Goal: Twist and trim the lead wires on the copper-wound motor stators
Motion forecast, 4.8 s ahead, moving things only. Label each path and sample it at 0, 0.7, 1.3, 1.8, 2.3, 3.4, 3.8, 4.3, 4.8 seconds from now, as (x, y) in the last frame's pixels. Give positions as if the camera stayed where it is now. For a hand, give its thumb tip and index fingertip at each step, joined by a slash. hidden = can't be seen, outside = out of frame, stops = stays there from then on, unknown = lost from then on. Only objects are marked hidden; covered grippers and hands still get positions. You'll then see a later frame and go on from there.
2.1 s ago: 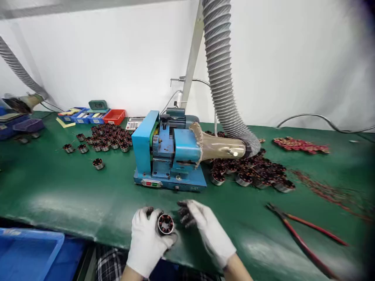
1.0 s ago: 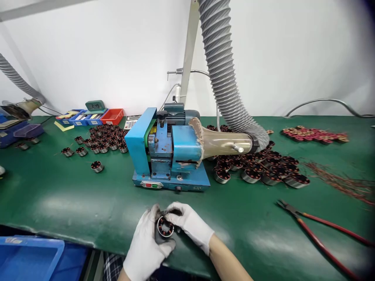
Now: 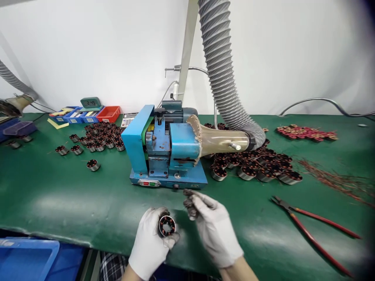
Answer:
copper-wound motor stator: (167, 226) (163, 227) (166, 226) (164, 227) (184, 236) (176, 229) (167, 226) (174, 245) (177, 241)
left hand: (169, 231)/(165, 211) (170, 236)/(167, 212) (168, 233)/(164, 210) (166, 233)/(163, 210) (193, 251)/(192, 204) (172, 231)/(180, 224) (169, 241)/(168, 215) (173, 251)/(172, 219) (177, 247)/(178, 220)
right hand: (192, 194)/(188, 191) (171, 234)/(162, 231) (186, 212)/(183, 218) (184, 198)/(181, 201) unknown

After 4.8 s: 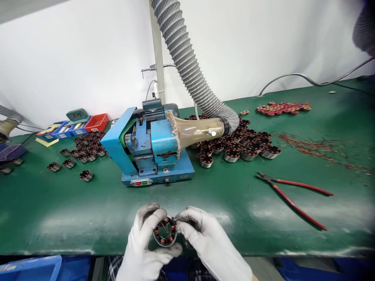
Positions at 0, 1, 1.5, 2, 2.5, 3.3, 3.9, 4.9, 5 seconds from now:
copper-wound motor stator: (165, 232) (161, 228) (162, 223) (161, 233) (162, 231) (159, 223) (165, 220) (168, 226) (168, 227)
left hand: (168, 237)/(163, 212) (165, 235)/(161, 216) (168, 243)/(159, 205) (166, 239)/(170, 229) (166, 239)/(166, 219) (162, 230)/(161, 213) (169, 244)/(147, 211) (169, 235)/(169, 213) (170, 236)/(168, 211)
right hand: (179, 221)/(174, 227) (175, 220)/(176, 230) (181, 218)/(174, 223) (180, 219)/(173, 222) (175, 217)/(175, 227) (168, 216)/(166, 223) (173, 224)/(170, 207) (175, 186)/(174, 188) (173, 191)/(172, 187)

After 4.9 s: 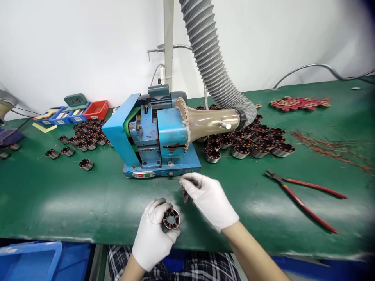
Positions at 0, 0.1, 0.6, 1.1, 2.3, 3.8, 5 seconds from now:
copper-wound motor stator: (171, 219) (171, 220) (167, 219) (167, 219) (170, 228) (168, 221) (167, 225)
left hand: (171, 228)/(171, 206) (172, 228)/(170, 204) (174, 231)/(166, 203) (176, 230)/(169, 210) (163, 243)/(165, 226) (167, 224)/(162, 207) (173, 241)/(169, 212)
right hand: (182, 180)/(180, 182) (179, 186)/(178, 181) (180, 183)/(177, 185) (180, 206)/(179, 212) (187, 224)/(186, 237) (180, 212)/(179, 223) (172, 205)/(164, 199)

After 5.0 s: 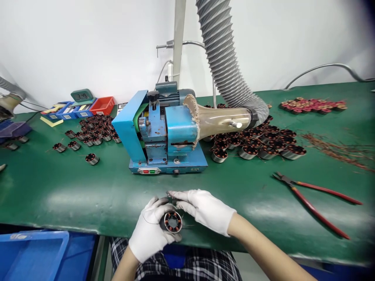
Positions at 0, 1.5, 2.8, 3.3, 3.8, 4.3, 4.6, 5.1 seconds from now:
copper-wound motor stator: (172, 221) (175, 229) (174, 220) (164, 217) (172, 243) (172, 218) (174, 216) (176, 218)
right hand: (178, 201)/(170, 195) (194, 225)/(198, 239) (189, 218)/(194, 231) (199, 213)/(192, 217) (176, 220)/(173, 214) (193, 187)/(194, 197) (178, 203)/(180, 202) (249, 175)/(246, 176)

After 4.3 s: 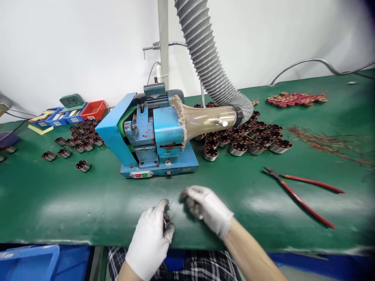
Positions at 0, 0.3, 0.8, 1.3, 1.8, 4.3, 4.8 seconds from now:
copper-wound motor stator: (165, 222) (166, 220) (169, 222) (168, 219) (178, 227) (175, 222) (175, 223)
red-handled cutting pliers: (282, 179) (282, 179) (282, 179) (250, 210) (211, 250) hidden (198, 244)
left hand: (166, 224)/(167, 202) (167, 226)/(165, 199) (167, 223)/(173, 213) (171, 216)/(175, 217) (185, 227)/(183, 228) (173, 220)/(179, 222) (174, 218)/(178, 223)
right hand: (183, 190)/(185, 199) (169, 208)/(172, 206) (238, 174)/(236, 174) unknown

